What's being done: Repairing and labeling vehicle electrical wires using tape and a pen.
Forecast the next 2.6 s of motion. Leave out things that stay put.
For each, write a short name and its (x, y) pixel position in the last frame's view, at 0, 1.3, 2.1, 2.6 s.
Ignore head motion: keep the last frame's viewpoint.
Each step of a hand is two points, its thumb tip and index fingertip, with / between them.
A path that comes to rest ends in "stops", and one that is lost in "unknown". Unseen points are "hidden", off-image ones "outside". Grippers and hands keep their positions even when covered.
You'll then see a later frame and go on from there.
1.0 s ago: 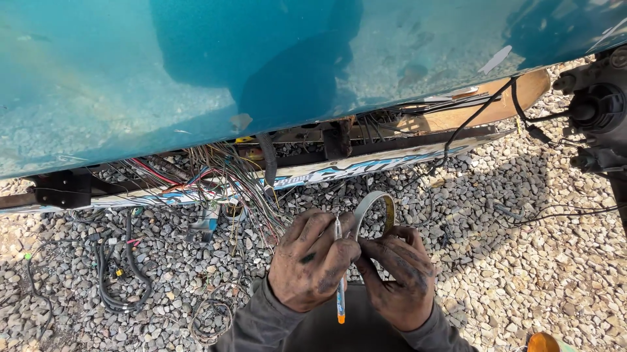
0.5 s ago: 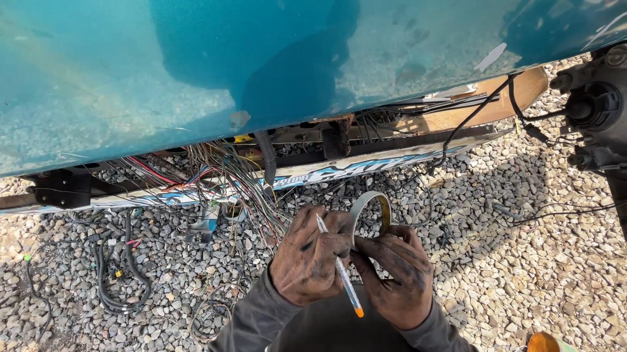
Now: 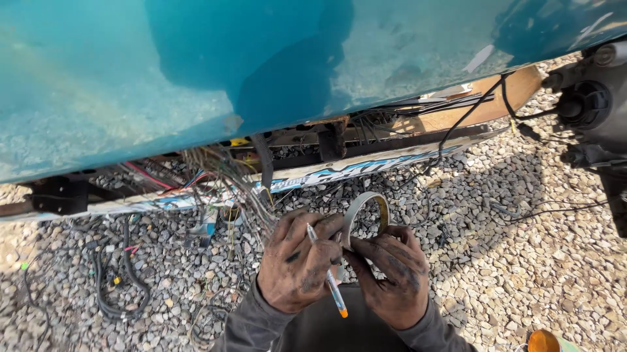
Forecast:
roll of masking tape: (365, 219) (436, 234) (410, 216) (389, 218)
ballpoint pen with orange end: (327, 271) (377, 262) (357, 254) (355, 261)
left hand: (346, 261)/(333, 250) (397, 242)/(394, 237) (371, 234)/(364, 228) (362, 252)/(357, 230)
right hand: (349, 258)/(352, 240) (405, 264)/(415, 248) (381, 245)/(387, 230) (362, 254)/(367, 237)

